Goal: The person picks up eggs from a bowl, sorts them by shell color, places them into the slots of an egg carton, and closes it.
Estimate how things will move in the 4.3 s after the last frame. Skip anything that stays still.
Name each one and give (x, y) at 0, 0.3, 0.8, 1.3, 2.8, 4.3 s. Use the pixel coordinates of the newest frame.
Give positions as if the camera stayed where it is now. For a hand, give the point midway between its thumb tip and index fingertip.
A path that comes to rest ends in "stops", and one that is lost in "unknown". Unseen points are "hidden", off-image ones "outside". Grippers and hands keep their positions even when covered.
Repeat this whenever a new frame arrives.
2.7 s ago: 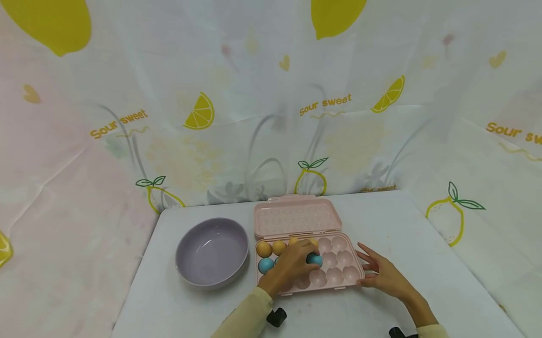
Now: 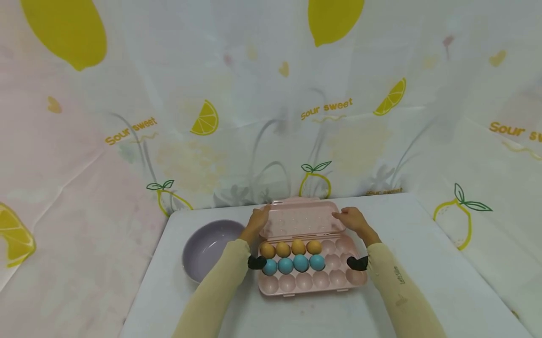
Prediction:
pink plastic egg carton with hinged lid: (306, 240) (306, 240) (306, 240) (306, 240) (306, 266) (307, 263)
left hand: (259, 207) (257, 205) (256, 200) (252, 198) (272, 275) (288, 285)
right hand: (334, 212) (335, 211) (340, 208) (346, 204) (337, 279) (329, 283)

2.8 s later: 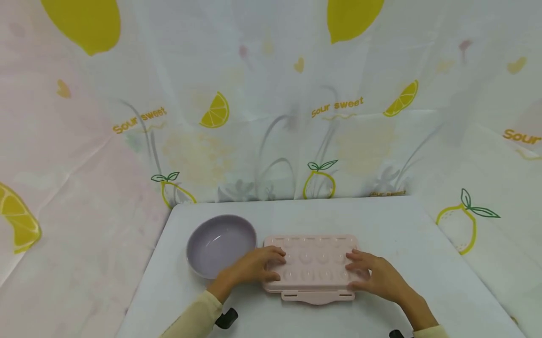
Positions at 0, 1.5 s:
left hand: (277, 272) (292, 282)

